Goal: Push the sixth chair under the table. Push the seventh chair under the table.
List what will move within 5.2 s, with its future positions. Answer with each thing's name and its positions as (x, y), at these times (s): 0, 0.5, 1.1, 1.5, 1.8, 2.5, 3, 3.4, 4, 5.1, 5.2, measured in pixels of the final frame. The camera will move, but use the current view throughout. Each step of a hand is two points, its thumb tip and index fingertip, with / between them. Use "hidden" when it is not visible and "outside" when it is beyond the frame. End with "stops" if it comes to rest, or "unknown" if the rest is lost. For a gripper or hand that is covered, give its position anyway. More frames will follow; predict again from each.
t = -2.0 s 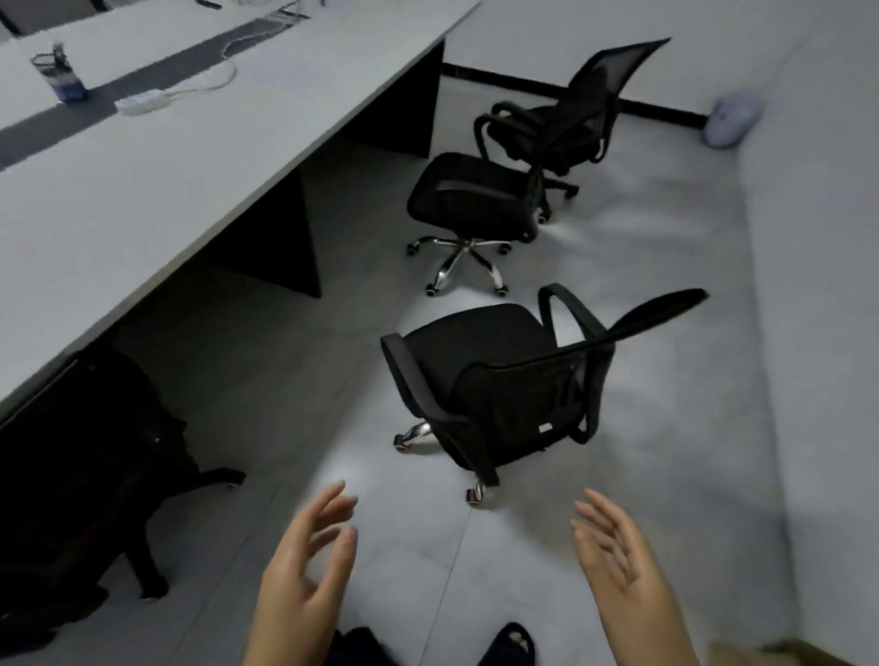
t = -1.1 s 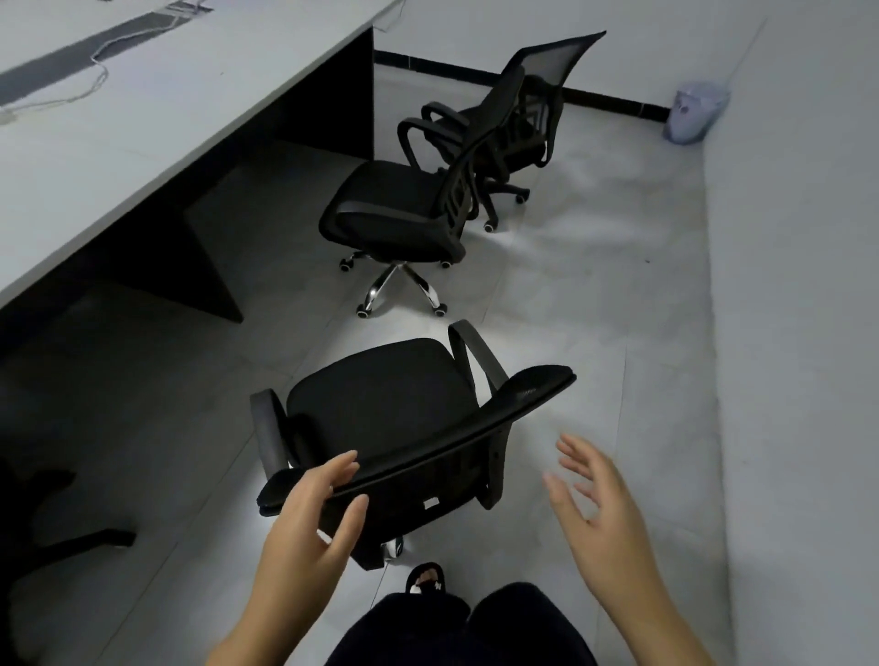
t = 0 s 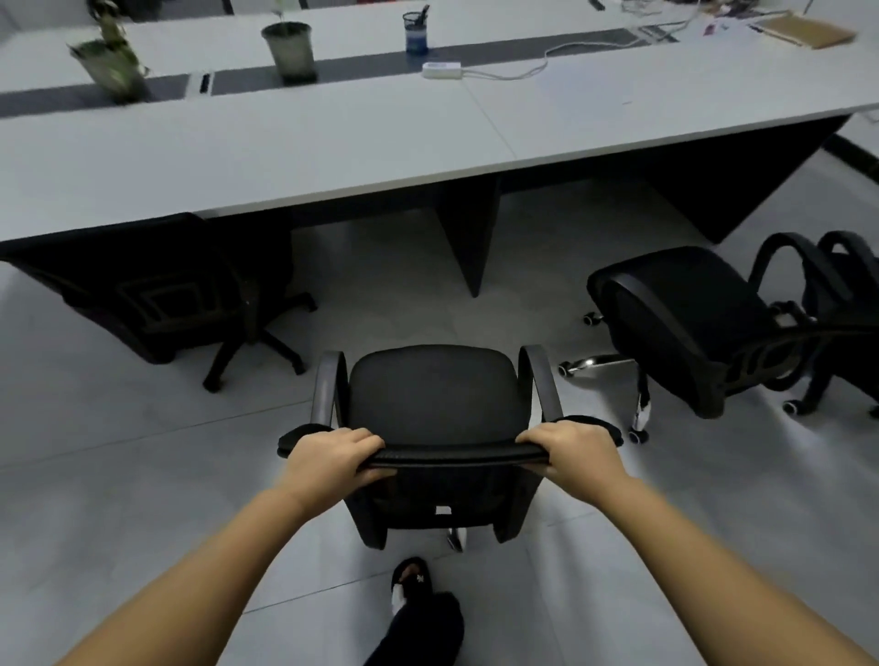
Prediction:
black mesh office chair with chrome base: (439, 439) (426, 373) (430, 293) (428, 273) (424, 266) (423, 245) (446, 242) stops
left hand: (394, 458)/(379, 450) (386, 329)/(368, 329) (414, 216)/(393, 229) (403, 167)/(385, 189) (392, 153)/(376, 172) (413, 141)/(399, 147) (462, 121)/(466, 113) (511, 180)/(519, 170) (532, 239)/(550, 232) outside outside
right hand: (520, 464)/(521, 448) (495, 334)/(504, 330) (493, 212)/(496, 205) (483, 195)/(482, 177) (462, 170)/(468, 167) (472, 131)/(475, 125) (576, 136)/(581, 121) (628, 206)/(633, 194) (657, 298)/(678, 298) outside outside

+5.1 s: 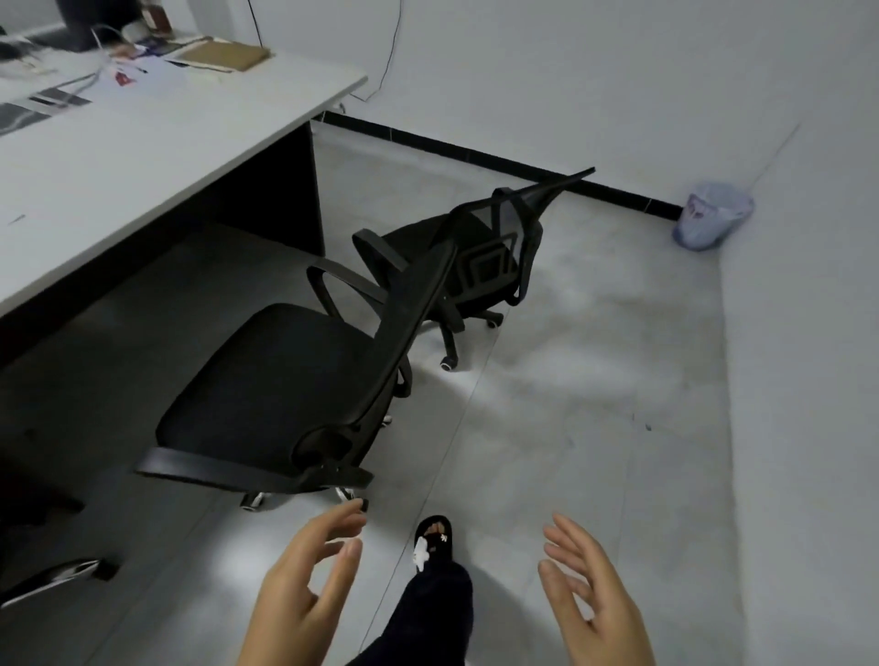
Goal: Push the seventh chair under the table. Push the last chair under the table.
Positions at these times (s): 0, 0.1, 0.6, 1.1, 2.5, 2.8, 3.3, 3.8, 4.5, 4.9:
black mesh office chair with chrome base: (302, 391) (302, 391) (302, 391) (331, 386) (146, 333) (110, 331) (97, 326) stops
left hand: (358, 553)/(373, 506) (380, 462)/(390, 423) (395, 303)/(389, 282) (415, 317)/(400, 338) (106, 291)/(88, 310) (64, 292)/(51, 322) (35, 286)/(23, 320) (27, 243)/outside (142, 255)/(133, 232) (318, 226)/(314, 205)
right hand: (552, 585)/(553, 510) (554, 485)/(557, 437) (498, 267)/(492, 256) (438, 283)/(423, 293) (161, 246)/(174, 262) (109, 234)/(128, 251) (90, 236)/(118, 256) (98, 215)/(82, 207) (286, 224)/(277, 201) (435, 225)/(433, 205)

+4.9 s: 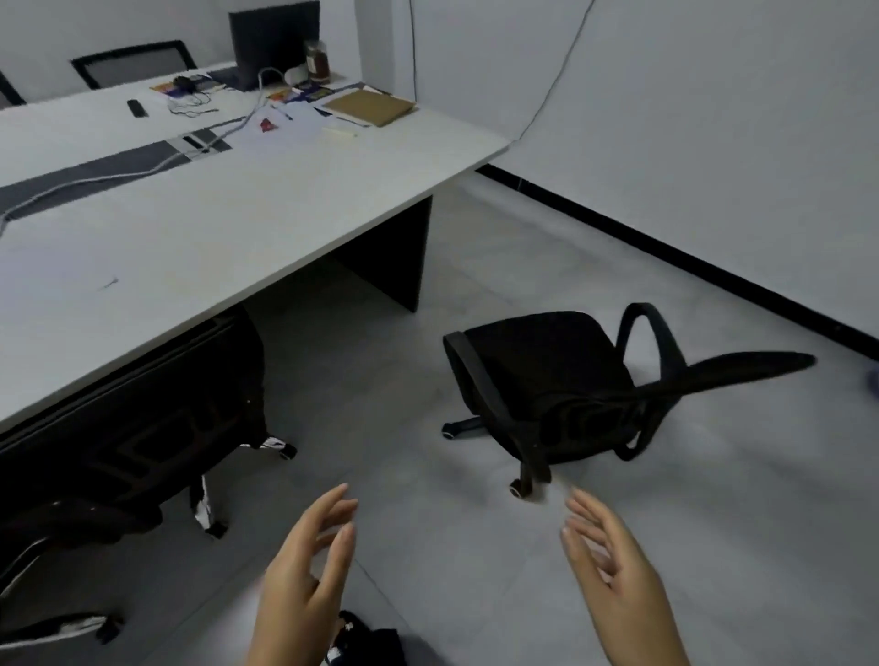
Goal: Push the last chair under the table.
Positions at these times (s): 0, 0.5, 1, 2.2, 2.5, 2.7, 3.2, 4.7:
black mesh office chair with black base: (570, 391) (570, 391) (570, 391) (571, 402) (535, 396) (527, 392) (458, 371) (385, 309)
left hand: (359, 536)/(363, 495) (702, 603)/(676, 543) (711, 385)/(711, 356) (730, 462)/(708, 416) (717, 442)/(692, 398) (664, 401)/(654, 373) (533, 345)/(530, 328) (357, 237)/(362, 228)
right hand: (557, 533)/(562, 495) outside (872, 442)/(865, 417) (771, 378)/(745, 364) (721, 343)/(703, 333) (697, 334)/(678, 326) (591, 301)/(574, 295) (431, 207)/(419, 209)

